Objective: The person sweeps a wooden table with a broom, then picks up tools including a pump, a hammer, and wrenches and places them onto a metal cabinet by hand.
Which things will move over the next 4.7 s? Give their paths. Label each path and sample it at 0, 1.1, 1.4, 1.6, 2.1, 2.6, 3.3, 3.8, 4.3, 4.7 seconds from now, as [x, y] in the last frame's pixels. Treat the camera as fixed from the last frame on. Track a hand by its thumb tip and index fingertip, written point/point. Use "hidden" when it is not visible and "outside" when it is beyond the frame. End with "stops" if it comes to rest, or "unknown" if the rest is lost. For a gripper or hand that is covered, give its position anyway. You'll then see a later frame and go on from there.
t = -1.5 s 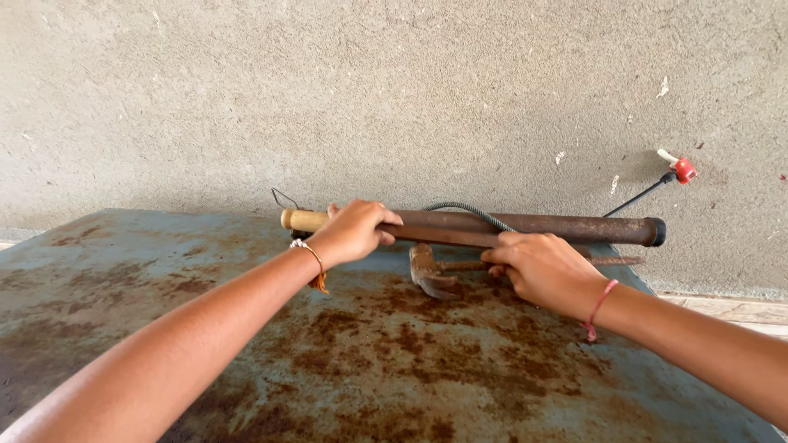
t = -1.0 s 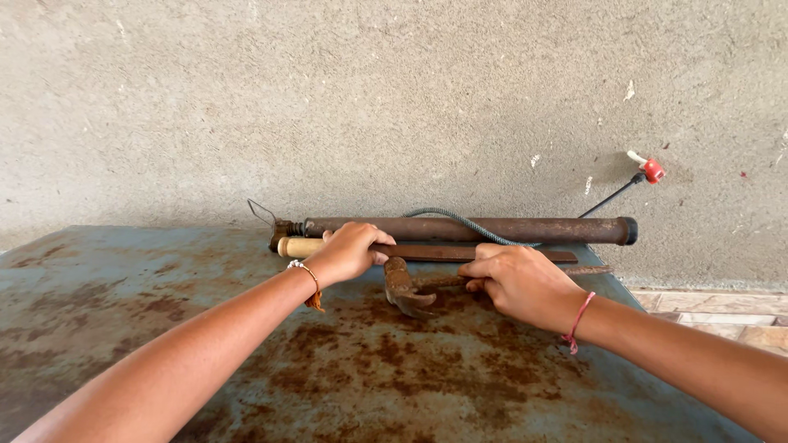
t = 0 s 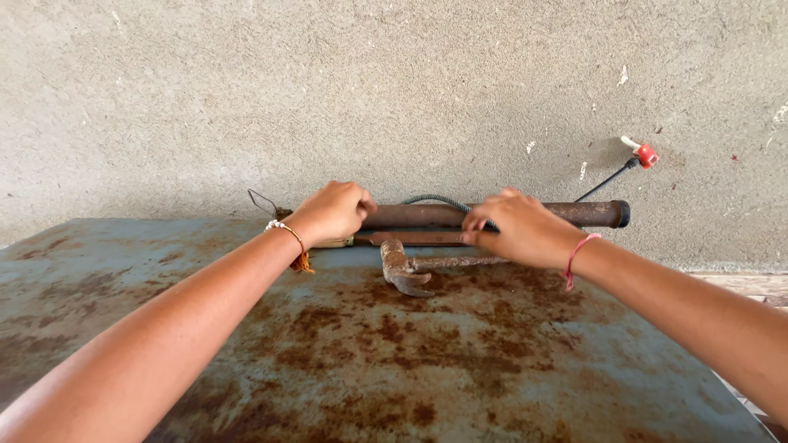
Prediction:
left hand: [361, 215]/[371, 214] [521, 235]/[509, 169] outside outside unknown
right hand: [465, 243]/[470, 235] [598, 306]/[611, 222] outside outside unknown

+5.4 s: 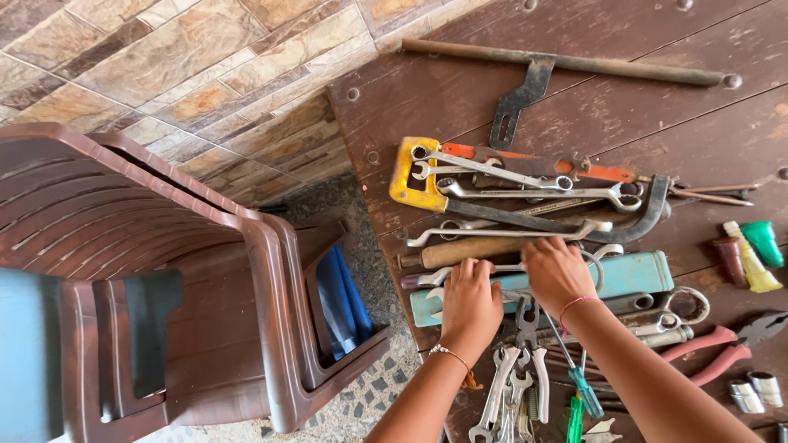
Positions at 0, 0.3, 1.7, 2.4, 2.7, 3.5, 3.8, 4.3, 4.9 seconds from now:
large silver ring wrench: [511, 268] [506, 267] [423, 256] [414, 430] outside hidden hidden hidden hidden
large silver ring wrench: [510, 233] [510, 233] [494, 232] [491, 371] outside hidden hidden hidden hidden
left hand: [497, 286]/[491, 273] [509, 287]/[506, 288] [420, 246]/[436, 251] [424, 332]/[451, 342] outside unknown
right hand: [530, 268]/[522, 256] [527, 276]/[514, 261] [487, 238]/[481, 229] [485, 359]/[474, 399] outside unknown

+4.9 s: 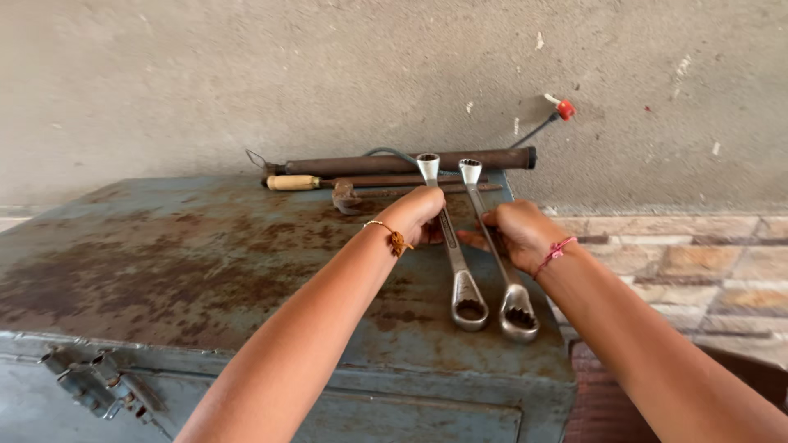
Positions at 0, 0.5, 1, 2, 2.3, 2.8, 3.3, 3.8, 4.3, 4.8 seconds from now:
large silver ring wrench: [447, 234] [464, 245] [457, 250] [447, 257] [445, 254] [449, 254] [452, 263] [457, 269] stops
large silver ring wrench: [492, 240] [483, 248] [481, 250] [484, 254] [478, 252] [479, 252] [475, 249] [474, 252] [470, 251] [475, 256]
left hand: [440, 201]/[451, 206] [458, 209]/[460, 216] [457, 217]/[457, 223] [461, 226]/[437, 236] [460, 225]/[438, 234] [455, 217]/[434, 236] [453, 227]/[447, 240] [443, 232]/[449, 243] [449, 228]/[450, 242] [445, 196]/[436, 184]
right hand: [486, 219]/[474, 218] [477, 222]/[490, 209] [478, 227]/[481, 232] [468, 232]/[487, 220] [469, 232]/[484, 239] [468, 229]/[487, 236] [460, 225]/[483, 234] [468, 217]/[481, 225] [469, 221]/[480, 226] [445, 201]/[471, 168]

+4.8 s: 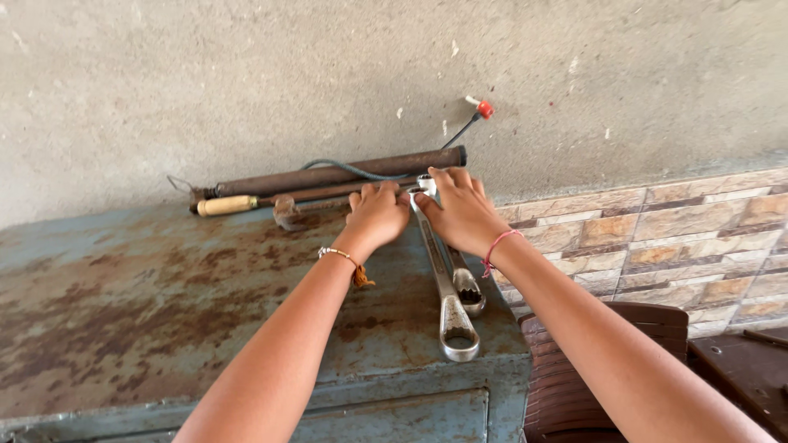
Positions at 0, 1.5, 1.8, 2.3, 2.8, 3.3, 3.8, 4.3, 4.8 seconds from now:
left hand: [410, 195]/[398, 185] outside outside outside outside outside/[787, 421] [784, 408]/outside outside [776, 428]/outside
right hand: [418, 197]/[435, 164] outside outside outside outside outside outside outside outside

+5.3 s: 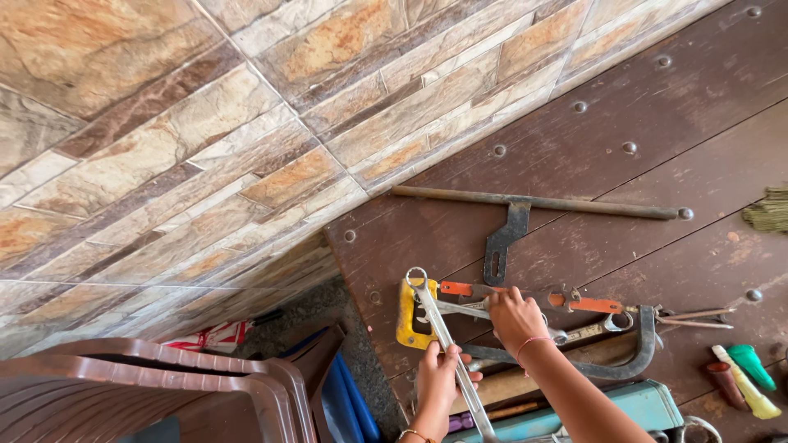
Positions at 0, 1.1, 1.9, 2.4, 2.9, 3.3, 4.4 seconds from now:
medium silver ring wrench: [456, 363] [438, 441] hidden hidden hidden hidden hidden
small silver ring wrench: [486, 311] [476, 397] hidden hidden hidden hidden hidden
left hand: [453, 345]/[455, 351] [440, 416]/[439, 399] unknown
right hand: [501, 325]/[499, 303] [479, 392]/[477, 392] unknown

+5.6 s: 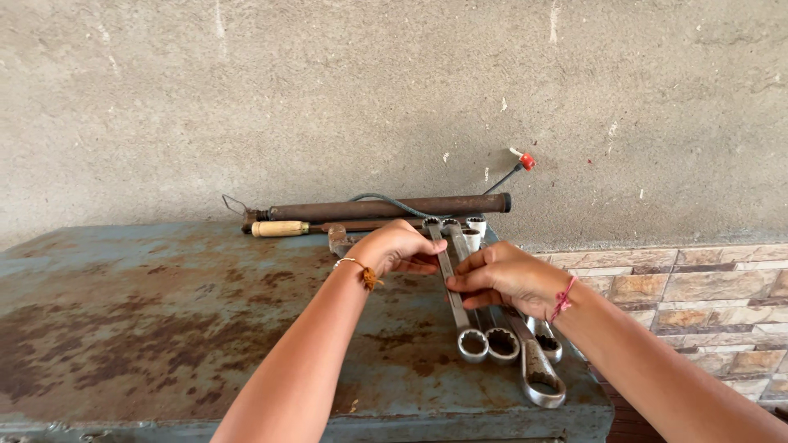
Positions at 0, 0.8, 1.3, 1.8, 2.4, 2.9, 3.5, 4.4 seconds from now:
medium silver ring wrench: [475, 281] [462, 280] [458, 280] [477, 279] [477, 279] [477, 279] hidden hidden
small silver ring wrench: [451, 283] [450, 298] [446, 299] [461, 301] [461, 301] [461, 301] hidden hidden
left hand: [445, 242]/[438, 254] [447, 260]/[443, 265] [448, 260]/[441, 268] [430, 173]/[433, 187] [534, 193]/[524, 140] outside outside outside
right hand: [451, 283]/[449, 285] [464, 271]/[462, 257] [459, 273]/[457, 257] [485, 207]/[477, 221] [751, 222]/[625, 197] outside outside outside

